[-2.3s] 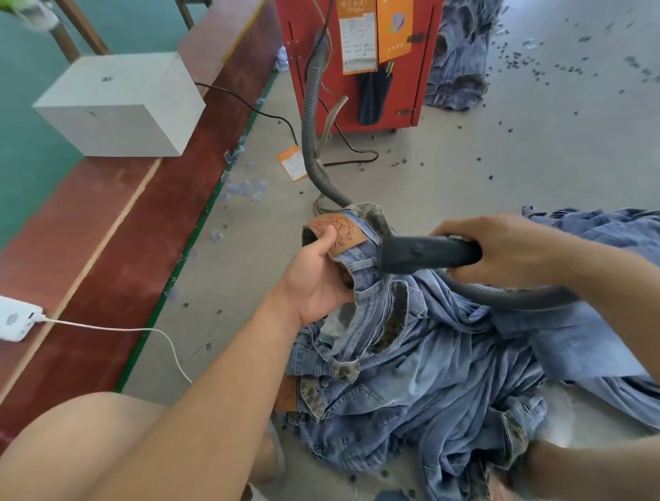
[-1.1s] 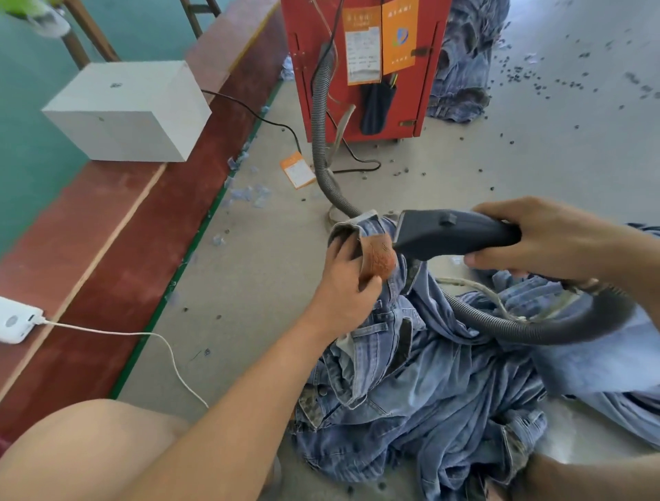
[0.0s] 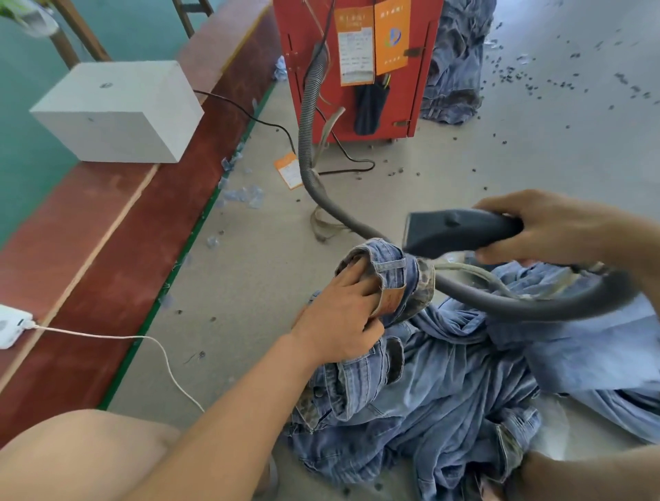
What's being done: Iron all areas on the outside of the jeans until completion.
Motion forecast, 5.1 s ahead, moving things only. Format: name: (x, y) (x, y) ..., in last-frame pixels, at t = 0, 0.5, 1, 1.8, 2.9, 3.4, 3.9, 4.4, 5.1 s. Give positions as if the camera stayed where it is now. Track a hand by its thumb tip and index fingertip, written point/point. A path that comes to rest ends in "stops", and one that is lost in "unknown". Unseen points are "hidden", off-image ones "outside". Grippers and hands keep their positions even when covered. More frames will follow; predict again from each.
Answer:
black handheld tool with grey hose: (462, 231) (446, 201) (417, 257) (398, 250) (394, 280) (405, 262) (447, 267) (435, 283) (405, 271)
blue jeans with leather patch: (379, 320) (378, 309) (371, 299) (380, 304) (378, 317) (390, 317) (382, 300) (378, 300) (388, 313)
left hand: (378, 314)/(399, 284) (369, 265)/(381, 266) (340, 261)/(361, 252) (343, 255)/(380, 260) (360, 308)/(370, 300) (355, 323)/(383, 295) (376, 309)/(372, 294) (352, 259)/(374, 275) (338, 242)/(387, 274)
right hand: (477, 257)/(465, 238) (441, 233)/(455, 228) (435, 284)/(437, 259) (415, 269)/(408, 253) (413, 296)/(398, 280) (424, 282)/(415, 265) (466, 284)/(455, 271) (458, 295)/(445, 284) (420, 291)/(411, 272)

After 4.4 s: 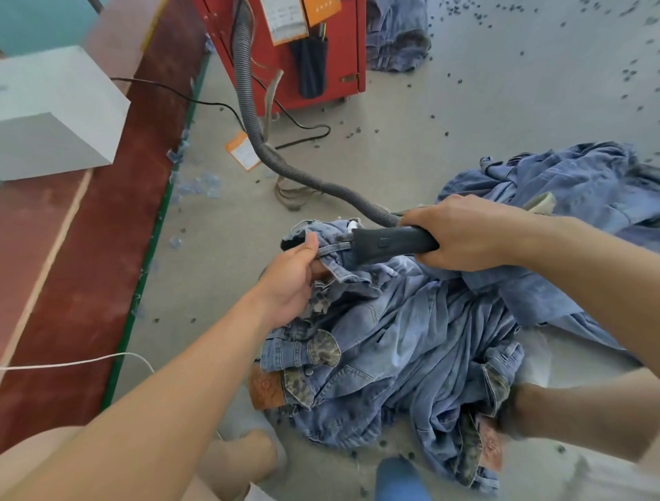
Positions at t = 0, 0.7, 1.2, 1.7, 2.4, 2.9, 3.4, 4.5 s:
black handheld tool with grey hose: (396, 243) (360, 237) (407, 257) (380, 250) (406, 172) (448, 154) (468, 153) (446, 132)
blue jeans with leather patch: (345, 271) (355, 282) (339, 268) (327, 274) (357, 274) (374, 283) (386, 282) (378, 294)
left hand: (310, 234)/(338, 245) (289, 219)/(349, 242) (304, 270)/(311, 254) (295, 271)/(311, 257) (310, 272)/(282, 255) (309, 213)/(315, 235) (336, 206)/(341, 221) (343, 214)/(354, 219)
right hand: (420, 251)/(406, 242) (378, 254)/(365, 237) (429, 245)/(411, 246) (404, 251)/(386, 243) (414, 220)/(421, 215) (458, 201)/(449, 194) (469, 202)/(472, 198) (440, 162)/(466, 128)

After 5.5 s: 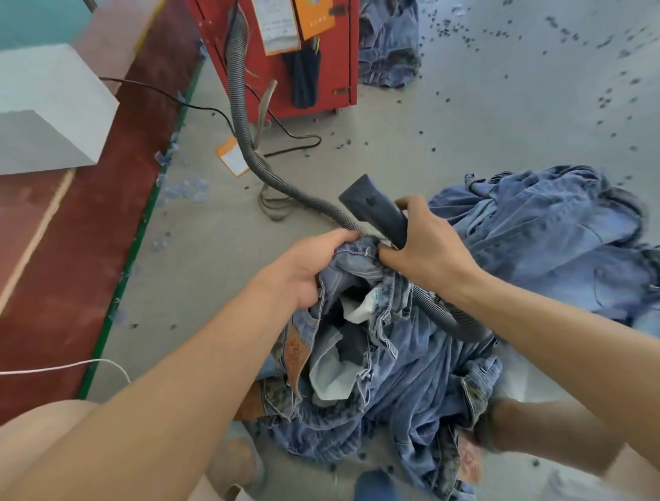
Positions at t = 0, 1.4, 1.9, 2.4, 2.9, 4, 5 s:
black handheld tool with grey hose: (379, 213) (400, 179) (415, 176) (420, 172) (411, 174) (405, 180) (402, 212)
blue jeans with leather patch: (356, 315) (355, 320) (349, 298) (350, 293) (341, 289) (372, 285) (353, 298)
left hand: (360, 238)/(370, 258) (360, 222)/(379, 254) (291, 279)/(303, 267) (293, 240)/(319, 249) (279, 259)/(282, 236) (323, 250)/(347, 248) (324, 254)/(342, 263)
right hand: (377, 247)/(394, 210) (377, 226)/(404, 216) (411, 210)/(421, 215) (419, 208)/(428, 201) (410, 212)/(420, 205) (395, 203)/(415, 196) (408, 242)/(403, 219)

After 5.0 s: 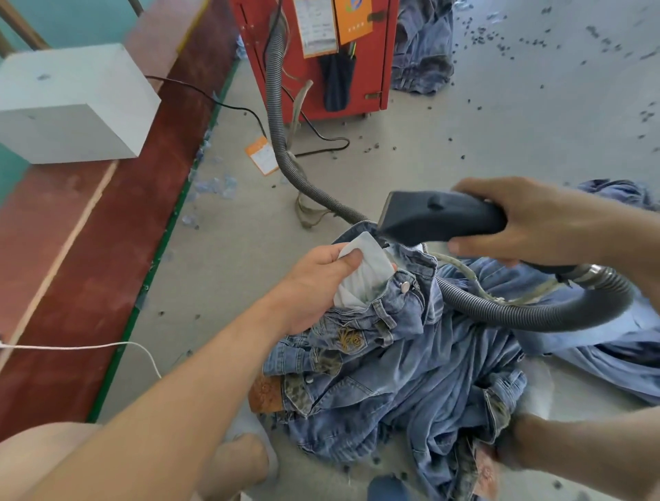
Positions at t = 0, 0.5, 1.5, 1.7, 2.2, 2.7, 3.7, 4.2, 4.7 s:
black handheld tool with grey hose: (443, 216) (404, 221) (475, 182) (474, 194) (495, 192) (466, 259) (460, 221) (483, 203) (484, 188)
blue jeans with leather patch: (384, 300) (388, 315) (406, 288) (410, 287) (420, 302) (401, 291) (412, 287) (374, 275) (373, 267)
left hand: (357, 254)/(375, 264) (374, 281)/(394, 283) (389, 259)/(376, 267) (399, 248)/(393, 251) (415, 252)/(424, 244) (401, 232)/(405, 231) (404, 231)/(411, 232) (377, 279)/(346, 300) (346, 276)/(347, 263)
right hand: (448, 246)/(444, 223) (404, 263)/(432, 245) (476, 228)/(485, 227) (474, 234)/(482, 226) (485, 220)/(494, 216) (469, 288)/(476, 260) (462, 252)/(481, 237) (483, 231)/(499, 212) (482, 220)/(503, 199)

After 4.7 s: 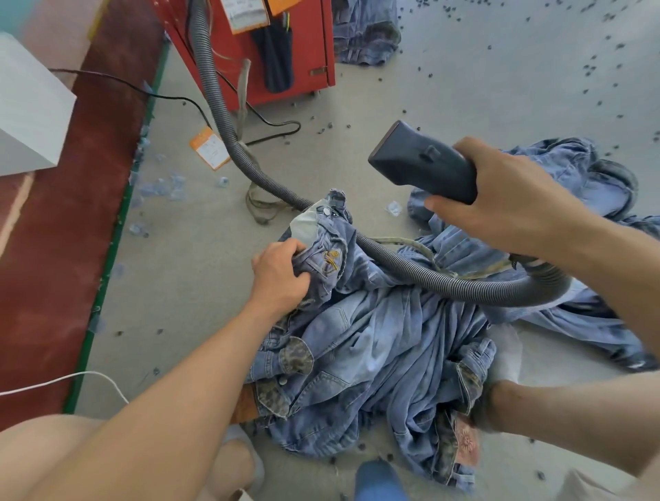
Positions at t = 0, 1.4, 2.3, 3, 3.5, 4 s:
black handheld tool with grey hose: (427, 165) (310, 210) (316, 177) (330, 181) (327, 180) (325, 178)
blue jeans with leather patch: (332, 258) (279, 296) (273, 282) (310, 276) (520, 280) hidden
left hand: (304, 272)/(304, 258) (248, 267)/(273, 269) (214, 245)/(234, 248) (273, 279)/(263, 277) (390, 283)/(377, 264) unknown
right hand: (429, 200)/(448, 175) (310, 242)/(330, 229) (319, 200)/(331, 180) (343, 199)/(346, 178) unknown

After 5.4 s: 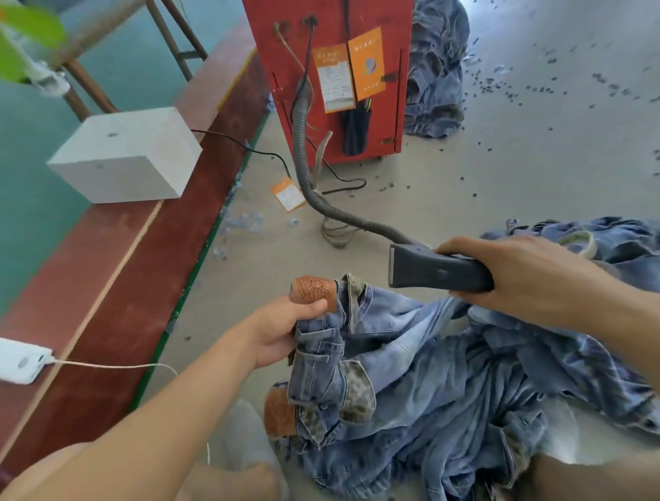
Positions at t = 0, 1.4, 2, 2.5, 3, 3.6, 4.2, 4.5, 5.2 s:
black handheld tool with grey hose: (441, 271) (412, 189) (426, 242) (422, 271) (428, 247) (425, 289) (400, 316) (420, 270) (404, 311)
blue jeans with leather patch: (369, 346) (390, 341) (380, 349) (371, 353) (373, 347) (366, 343) (361, 356) (361, 341) (360, 336)
left hand: (329, 312)/(339, 312) (334, 280)/(381, 305) (354, 313)/(370, 316) (349, 332)/(363, 301) (344, 350)/(362, 313) (335, 344)/(350, 306) (328, 288)/(364, 303) (345, 285)/(366, 292) (324, 273)/(362, 291)
right hand: (452, 287)/(435, 258) (411, 225)/(438, 187) (436, 264)/(429, 232) (436, 282)/(421, 261) (435, 270)/(424, 240) (440, 292)/(422, 275) (413, 325)/(391, 302) (431, 286)/(413, 262) (414, 324)/(397, 298)

